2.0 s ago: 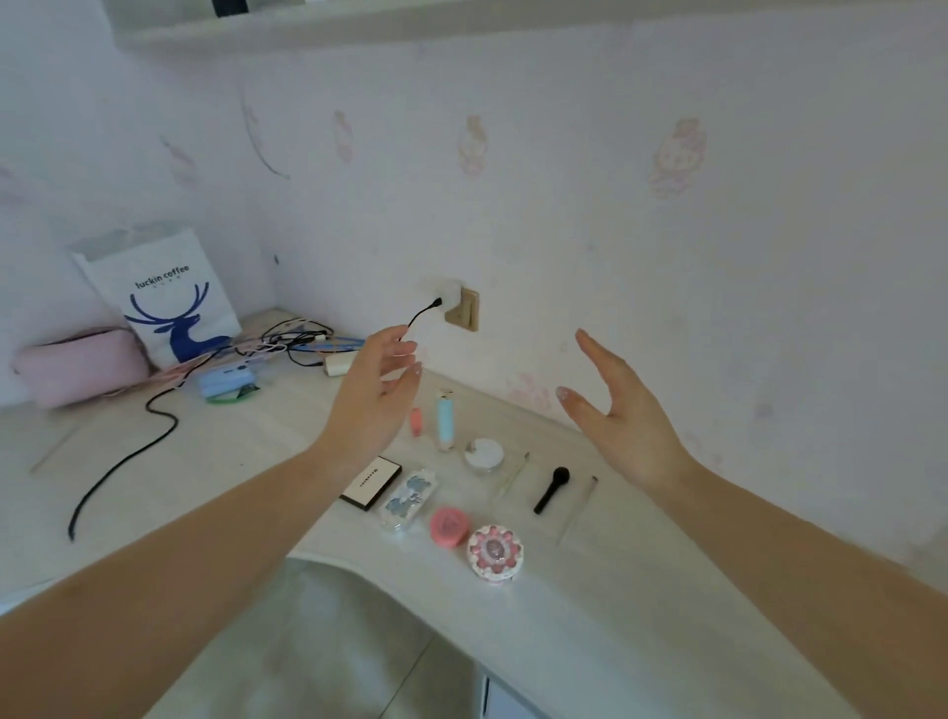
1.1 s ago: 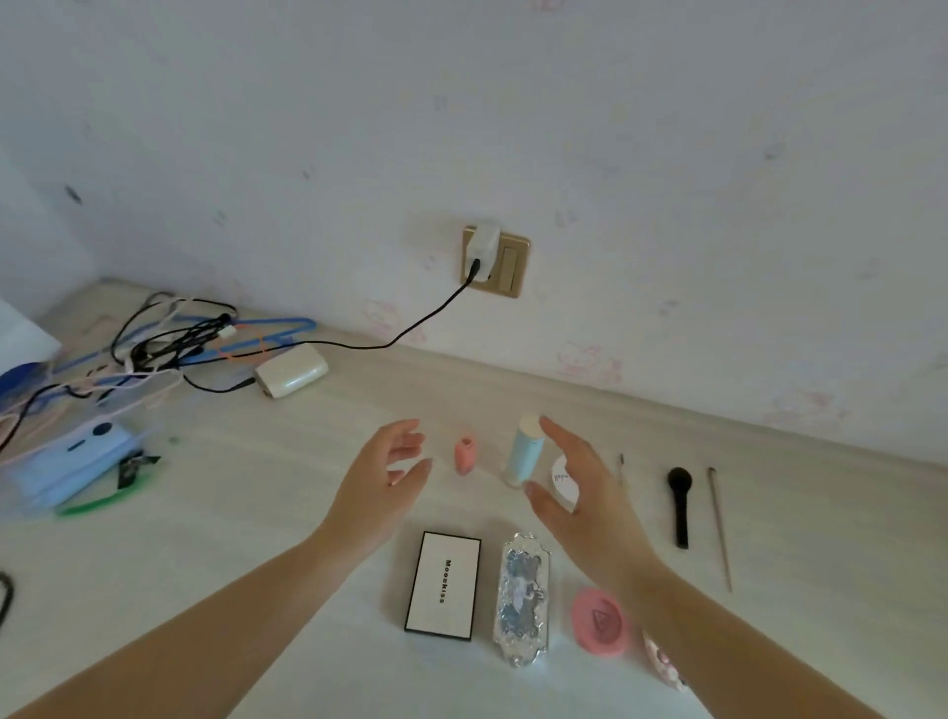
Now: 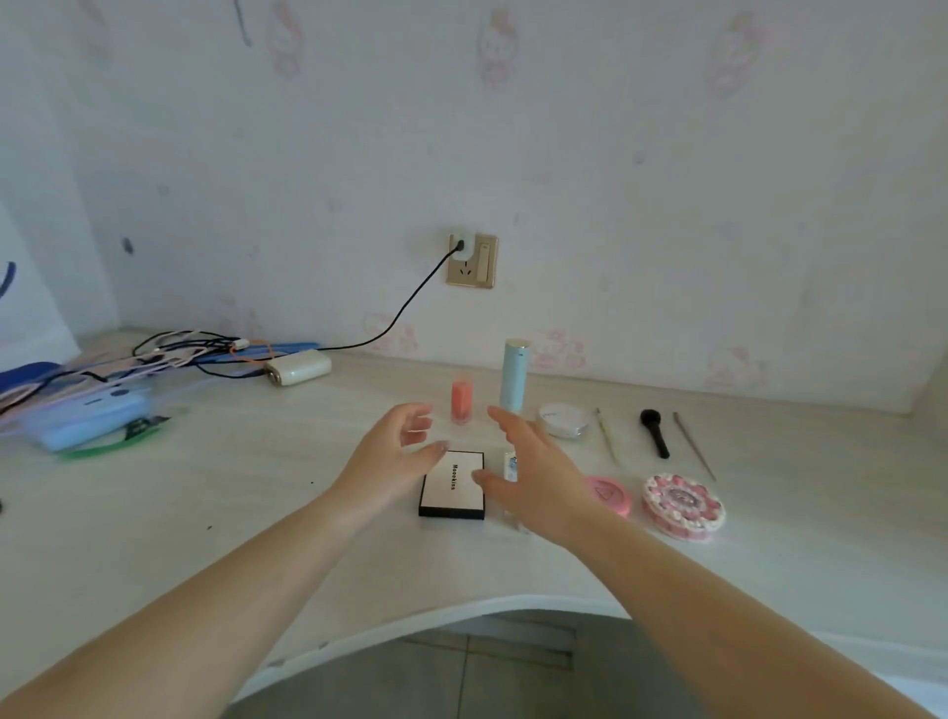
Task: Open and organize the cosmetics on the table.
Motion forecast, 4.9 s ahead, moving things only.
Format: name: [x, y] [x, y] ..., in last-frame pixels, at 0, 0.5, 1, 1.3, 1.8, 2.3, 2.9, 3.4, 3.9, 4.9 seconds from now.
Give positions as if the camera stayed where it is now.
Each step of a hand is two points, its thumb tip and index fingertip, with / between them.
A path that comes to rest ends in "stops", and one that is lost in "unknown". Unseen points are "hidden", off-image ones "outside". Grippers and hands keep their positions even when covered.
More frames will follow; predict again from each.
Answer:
coral lip gloss bottle: [461, 409] [458, 406] [434, 395] [413, 368] [403, 366] [380, 366] [375, 377] [398, 379] [412, 390] [412, 391]
coral lip gloss cap with wand: [462, 391] [459, 388] [441, 385] [432, 361] [429, 364] [407, 365] [435, 368] [434, 398] [435, 400] [439, 377]
left hand: [446, 443]/[434, 407] [466, 406]/[452, 390] [443, 387]/[440, 392] [427, 369]/[425, 360] [412, 374]/[416, 361] [389, 375]/[393, 359] [379, 384]/[381, 385] [401, 384]/[403, 383] [414, 396]/[416, 385] [491, 398]/[466, 351]
right hand: [473, 468]/[481, 402] [462, 385]/[453, 346] [446, 366]/[440, 364] [431, 348]/[437, 351] [410, 336]/[423, 370] [403, 348]/[412, 370] [438, 368]/[429, 360] [423, 406]/[435, 397] [431, 406]/[437, 399] [530, 378]/[539, 357]

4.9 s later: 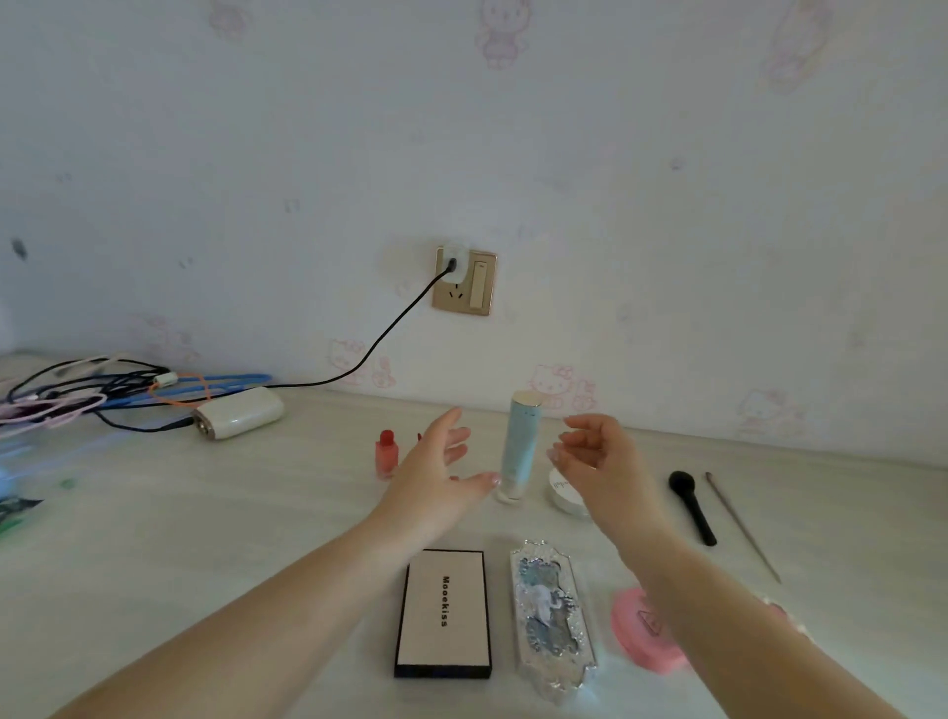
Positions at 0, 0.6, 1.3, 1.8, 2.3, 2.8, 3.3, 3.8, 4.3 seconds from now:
light blue pump bottle: [517, 465] [518, 462] [516, 439] [487, 446] [491, 442] [485, 428] [486, 436] stops
light blue bottle cap: [524, 415] [526, 414] [556, 349] [547, 410] [522, 461] stops
round white powder compact: [567, 492] [567, 492] [567, 492] [567, 492] [567, 492] [567, 492] [567, 492] [577, 484] [586, 463]
left hand: [496, 480]/[460, 409] [523, 453]/[525, 440] [526, 443]/[519, 421] [500, 455]/[491, 433] [503, 442]/[488, 428] [498, 427]/[475, 414] [514, 436]/[457, 399] [583, 506]/[563, 461] [612, 486]/[581, 434]
right hand: [547, 451]/[561, 425] [504, 434]/[526, 407] [539, 367]/[537, 371] [543, 417]/[550, 394] [520, 469]/[520, 427] [516, 465]/[516, 423] [582, 444]/[575, 403] [567, 497]/[574, 444] [573, 458]/[589, 437]

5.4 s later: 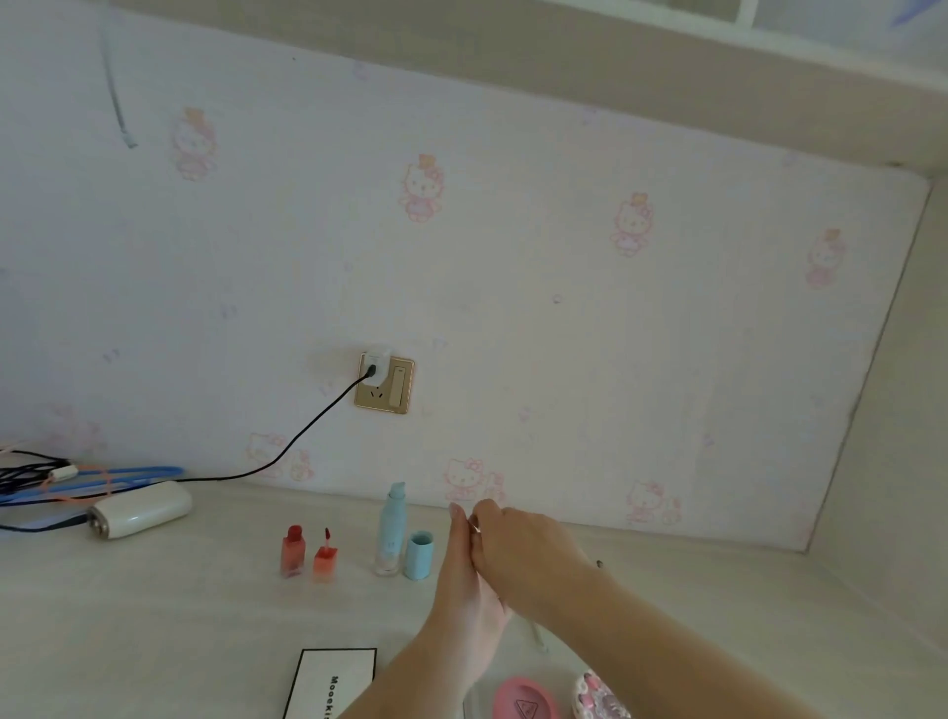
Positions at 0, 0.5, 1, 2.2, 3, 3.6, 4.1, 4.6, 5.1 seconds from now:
round white powder compact: [477, 528] [477, 529] [493, 545] [475, 568] [486, 563] stops
thin yellow-green makeup brush: [538, 636] [538, 636] [538, 636] [538, 636] [528, 598] [561, 548] [606, 529] [617, 531] [635, 518]
left hand: [460, 502]/[511, 517] [457, 505]/[505, 518] [464, 553]/[465, 550] [470, 587]/[462, 578] [492, 597]/[511, 570] [511, 561]/[518, 535] [579, 582]/[590, 585] [585, 576]/[594, 591] [548, 585]/[562, 591]
right hand: [475, 522]/[484, 518] [483, 530]/[482, 520] [545, 488]/[533, 485] [493, 513]/[487, 519] [520, 597]/[526, 567] [555, 561]/[537, 545] [568, 534]/[567, 537] [579, 517]/[583, 535] [606, 501]/[605, 516]

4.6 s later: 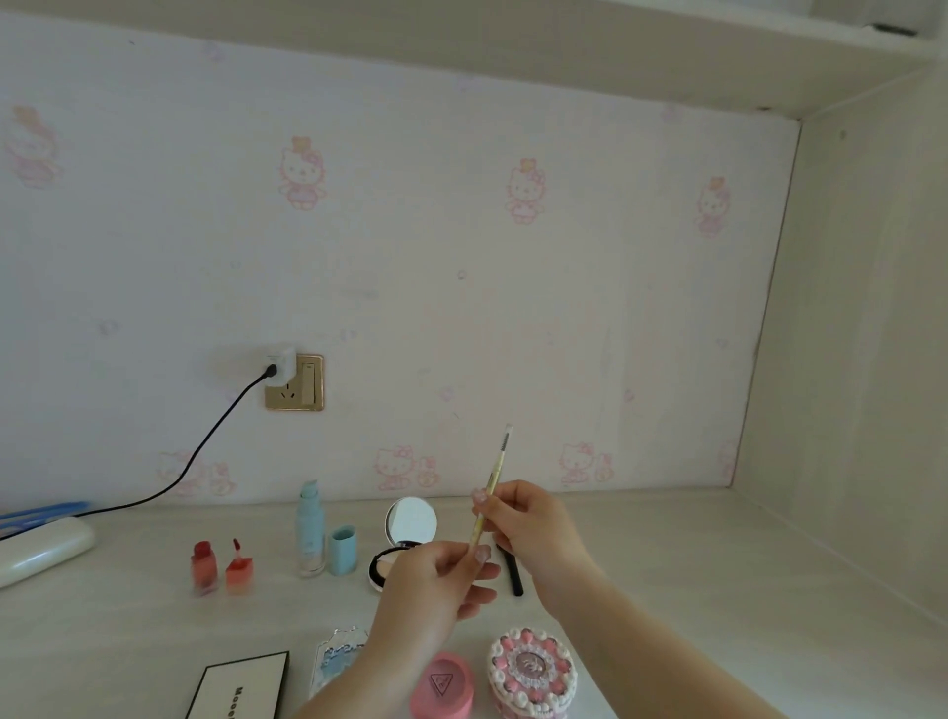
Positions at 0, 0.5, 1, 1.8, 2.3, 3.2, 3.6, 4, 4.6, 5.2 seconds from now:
thin yellow-green makeup brush: [487, 495] [517, 480] [487, 538] [484, 596] [477, 600] stops
black powder brush: [512, 572] [512, 572] [512, 572] [512, 572] [512, 572] [522, 540] [544, 536] [552, 550] [445, 620] outside
thin pink eyeshadow brush: [550, 565] [550, 565] [550, 565] [550, 565] [550, 565] [548, 545] [574, 522] [589, 506] [490, 534] outside
left hand: [482, 543]/[491, 556] [455, 558]/[469, 561] [439, 579]/[456, 571] [467, 590]/[468, 579] [470, 553]/[473, 557] [516, 567]/[516, 551] [526, 557]/[521, 542] [524, 556]/[531, 548] [415, 618]/[424, 598] outside
right hand: [474, 488]/[478, 504] [509, 467]/[507, 482] [479, 526]/[501, 518] [481, 574]/[486, 543] [536, 530]/[548, 516] [573, 557]/[568, 545] [579, 540]/[578, 537] [596, 514]/[606, 541] [496, 553]/[496, 574] outside

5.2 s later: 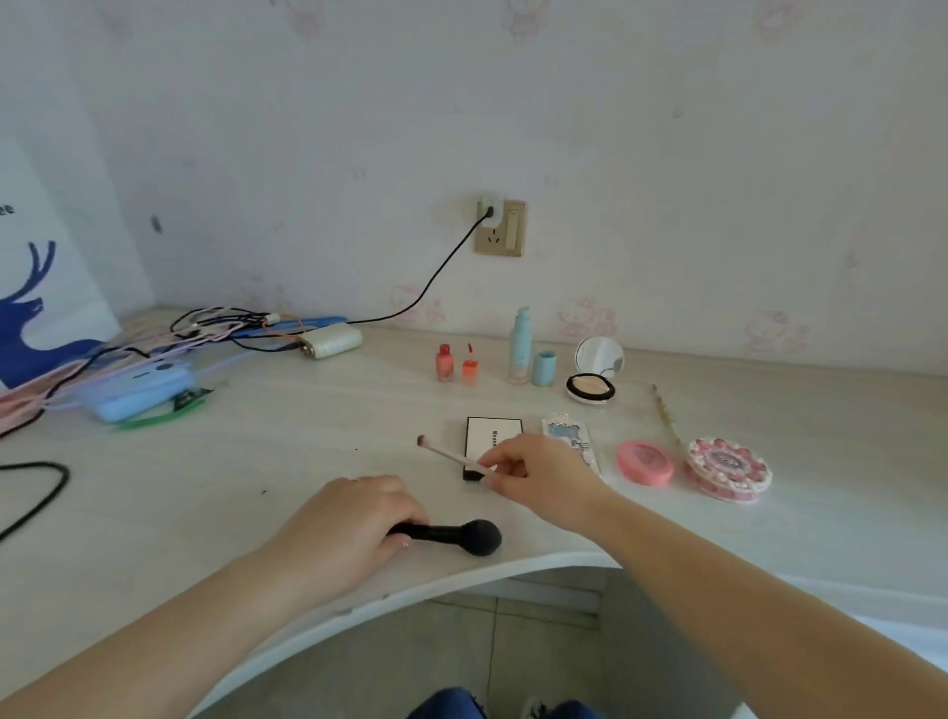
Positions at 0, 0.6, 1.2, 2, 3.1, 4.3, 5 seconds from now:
black powder brush: [444, 534] [419, 523] [425, 521] [446, 512] stops
thin pink eyeshadow brush: [471, 464] [434, 497] [435, 498] hidden hidden [448, 505] [448, 505]
black and cream Mooekiss palette: [493, 443] [493, 443] [493, 443] [490, 447] [469, 365] [453, 416] [445, 434]
left hand: [420, 527]/[440, 517] [407, 527]/[423, 501] [413, 522]/[427, 505] [489, 447]/[473, 421] [462, 364]/[484, 365] [409, 416]/[433, 397] [433, 428]/[413, 421]
right hand: [483, 474]/[474, 465] [439, 494]/[438, 483] [445, 496]/[442, 485] [522, 471]/[517, 431] [455, 391]/[474, 363] [503, 391]/[486, 388] [495, 415]/[470, 412]

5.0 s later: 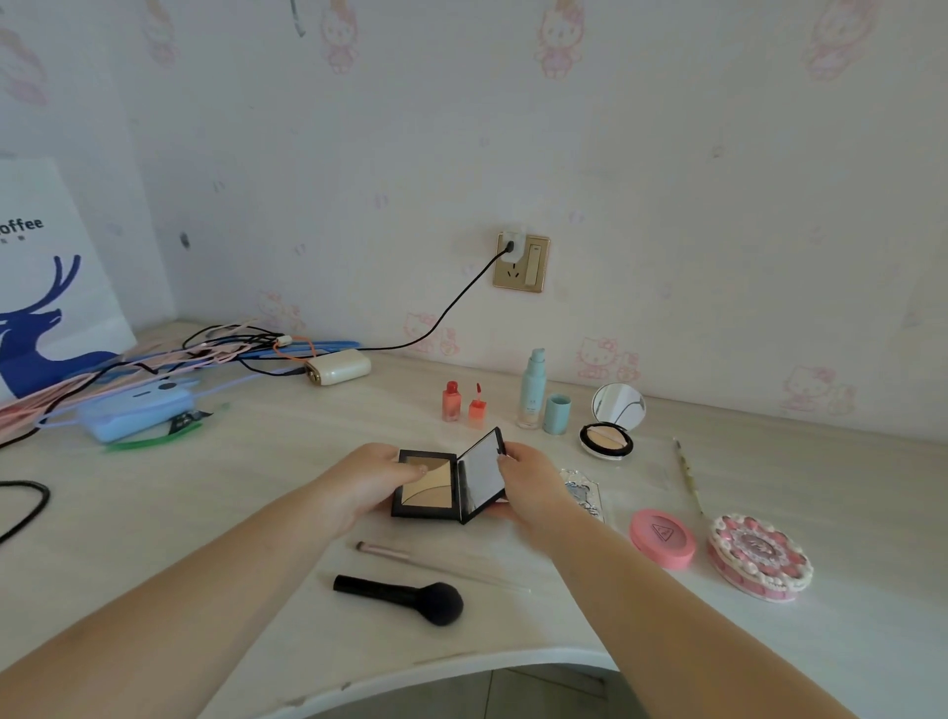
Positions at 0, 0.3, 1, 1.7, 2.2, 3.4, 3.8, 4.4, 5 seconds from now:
ornate silver and blue eyeshadow palette: [581, 495] [581, 495] [581, 495] [594, 516] [610, 502] [630, 499] [626, 498] [621, 510] [603, 509]
left hand: [431, 476]/[412, 464] [435, 475]/[397, 445] [441, 464]/[410, 428] [564, 521]/[551, 483] [561, 502]/[575, 471] [566, 480]/[602, 495] [553, 488]/[581, 497] [559, 497]/[578, 492] [554, 490]/[566, 483]
right hand: [500, 466]/[474, 459] [499, 459]/[484, 469] [520, 443]/[523, 424] [565, 522]/[575, 472] [568, 512]/[578, 465] [639, 482]/[613, 454] [654, 474]/[618, 471] [638, 479]/[608, 474] [614, 480]/[587, 468]

